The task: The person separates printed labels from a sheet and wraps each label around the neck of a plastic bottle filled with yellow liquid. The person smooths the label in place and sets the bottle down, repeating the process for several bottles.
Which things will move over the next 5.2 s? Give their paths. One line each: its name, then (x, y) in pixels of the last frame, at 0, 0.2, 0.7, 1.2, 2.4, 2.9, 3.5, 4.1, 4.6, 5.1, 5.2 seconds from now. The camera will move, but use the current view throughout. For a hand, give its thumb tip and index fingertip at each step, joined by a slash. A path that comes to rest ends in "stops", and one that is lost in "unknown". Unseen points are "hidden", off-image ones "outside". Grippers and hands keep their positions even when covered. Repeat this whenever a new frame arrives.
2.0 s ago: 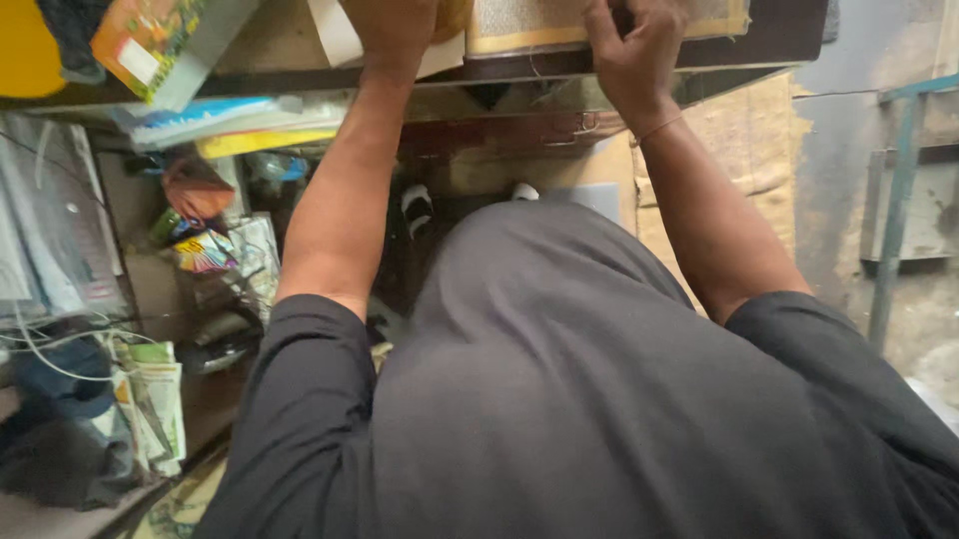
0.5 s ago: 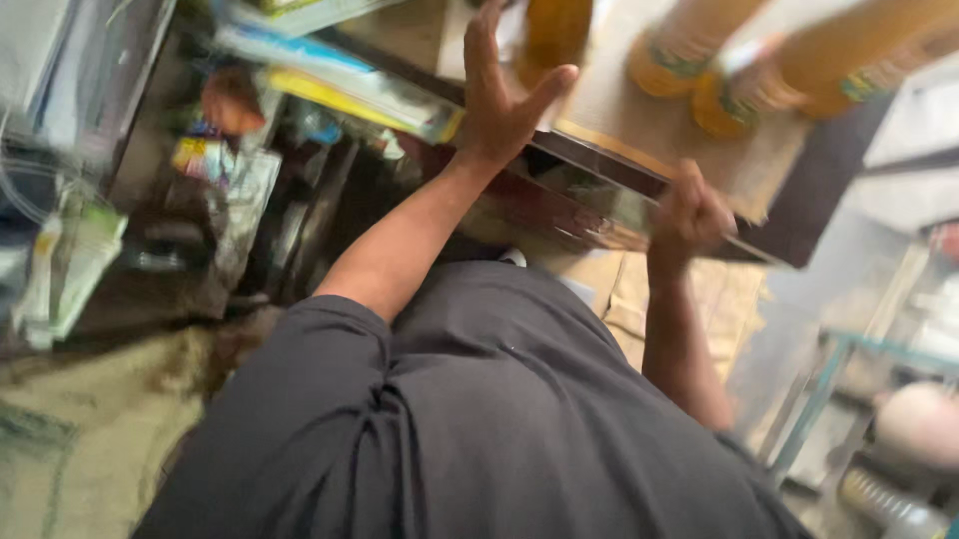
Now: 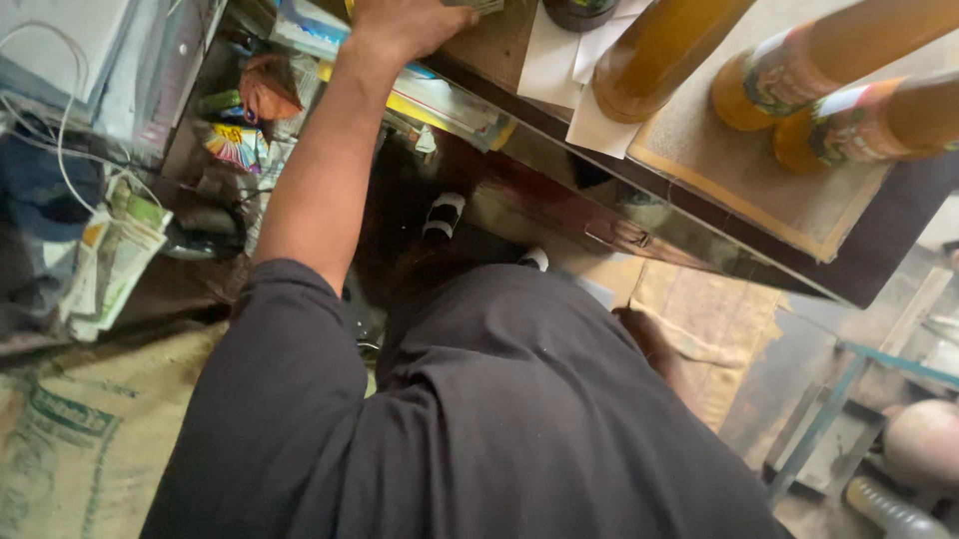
orange printed sticker label: outside outside outside outside outside hidden hidden (395, 20) (481, 138) (597, 239) (617, 268)
white label backing paper: hidden hidden hidden hidden hidden hidden hidden (399, 24) (483, 140) (596, 239) (617, 267)
right hand: (592, 317)/(596, 314) (585, 273)/(602, 268) (506, 230)/(515, 220) outside outside unknown

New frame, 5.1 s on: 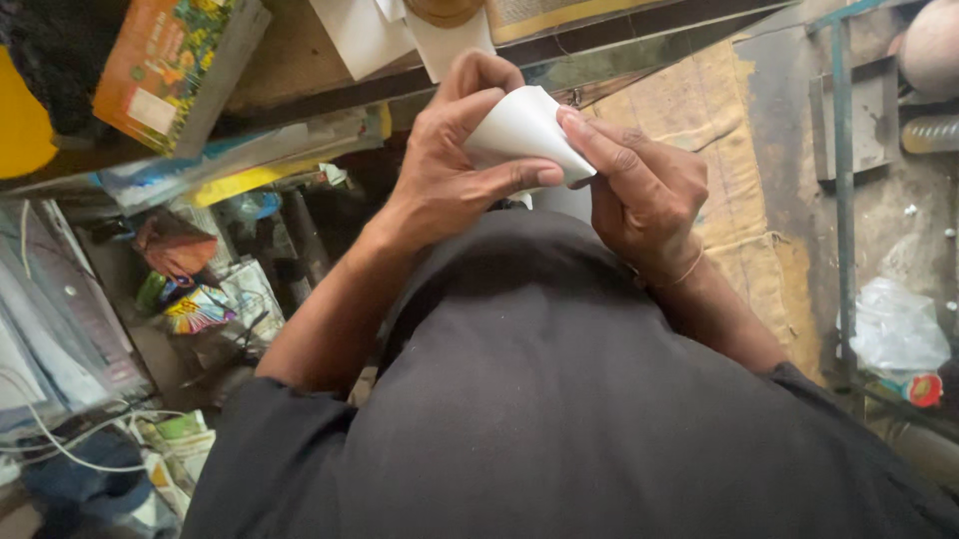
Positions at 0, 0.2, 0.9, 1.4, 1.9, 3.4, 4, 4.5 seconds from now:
orange printed sticker label: (527, 135) (567, 143) (605, 119) (483, 137) (419, 114) (306, 105) (371, 161) (376, 157)
white label backing paper: (527, 135) (567, 143) (605, 119) (483, 137) (419, 114) (376, 148) (390, 171) (406, 136)
left hand: (559, 184)/(541, 130) (595, 185)/(571, 136) (595, 184)/(576, 160) (501, 169)/(491, 121) (432, 143)/(426, 76) (353, 180)/(367, 184) (324, 167)/(368, 147) (360, 183)/(365, 191)
right hand: (597, 138)/(568, 119) (645, 145)/(619, 130) (645, 154)/(672, 129) (550, 129)/(543, 124) (484, 125)/(486, 120) (382, 127)/(378, 131) (407, 161)/(415, 156) (424, 108)/(432, 120)

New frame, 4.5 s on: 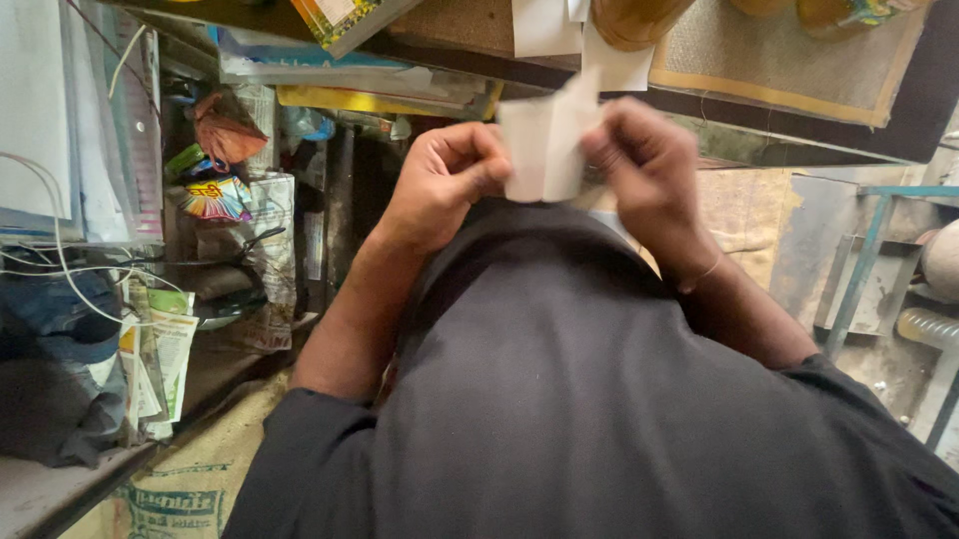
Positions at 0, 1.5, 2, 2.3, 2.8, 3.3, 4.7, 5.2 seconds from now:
orange printed sticker label: (527, 147) (379, 148) (389, 132) (404, 130) (408, 138) (432, 137) (481, 137) (511, 129)
white label backing paper: (563, 141) (737, 62) (725, 80) (734, 76) (712, 41) (696, 52) (795, 19) (795, 19)
left hand: (501, 163)/(498, 172) (309, 169)/(334, 129) (329, 151)/(354, 115) (341, 146)/(369, 109) (344, 154)/(372, 115) (369, 150)/(397, 107) (392, 143)/(458, 103) (376, 140)/(439, 95)
right hand: (596, 125)/(592, 137) (760, 82)/(761, 92) (769, 97)/(753, 75) (741, 74)/(748, 64) (687, 40)/(696, 35) (674, 49)/(694, 57) (572, 143)/(633, 106) (590, 124)/(689, 77)

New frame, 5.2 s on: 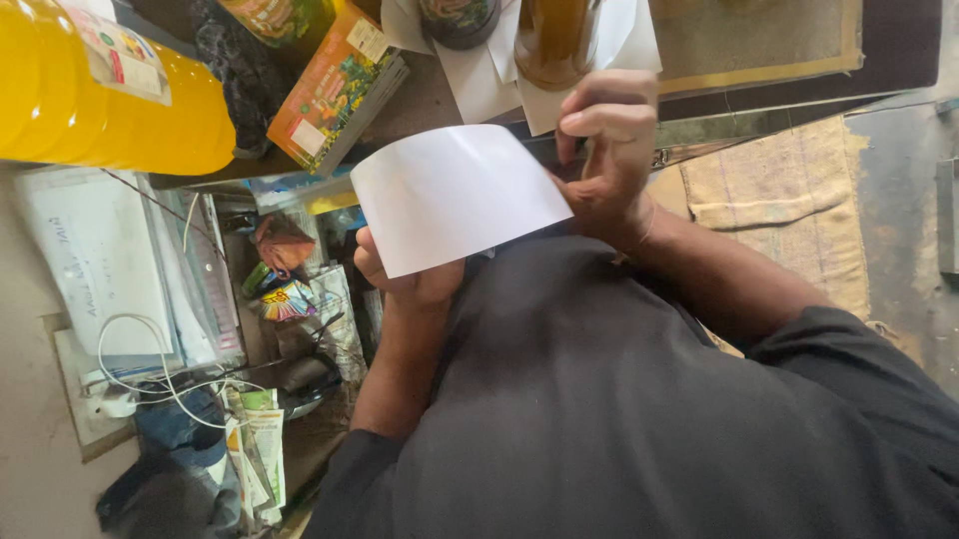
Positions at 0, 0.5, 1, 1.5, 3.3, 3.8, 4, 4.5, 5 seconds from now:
tapered plastic bottle of yellow liquid: (556, 39) (556, 39) (556, 39) (556, 39) hidden hidden hidden (584, 80) (581, 48)
orange printed sticker label: (457, 195) (479, 180) (555, 165) (608, 161) hidden hidden hidden (581, 79) (576, 57)
left hand: (362, 233)/(404, 181) (364, 229)/(410, 174) (412, 173)/(438, 193) (494, 190)/(484, 173) unknown
right hand: (505, 177)/(570, 115) (568, 132)/(584, 134) (658, 134)/(658, 140) (688, 161)/(702, 156) unknown

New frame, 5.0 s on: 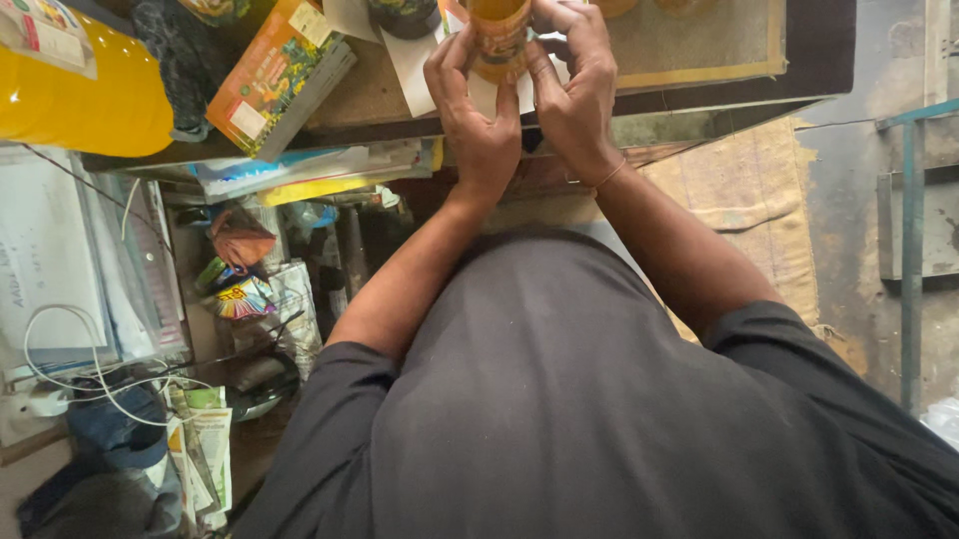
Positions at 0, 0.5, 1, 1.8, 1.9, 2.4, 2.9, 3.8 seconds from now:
tapered plastic bottle of yellow liquid: (499, 33) (498, 19) (501, 11) outside outside outside outside outside
orange printed sticker label: (501, 45) (497, 41) (498, 41) (498, 38) (500, 34) (502, 14) stops
left hand: (511, 76)/(469, 28) (514, 57)/outside (513, 60)/outside (512, 54)/outside (512, 48)/outside (514, 34)/outside (511, 32)/outside (494, 64)/(450, 11)
right hand: (530, 44)/(534, 3) (519, 37)/outside (507, 42)/outside (506, 51)/outside (506, 48)/outside (509, 41)/outside (508, 46)/outside (488, 70)/outside

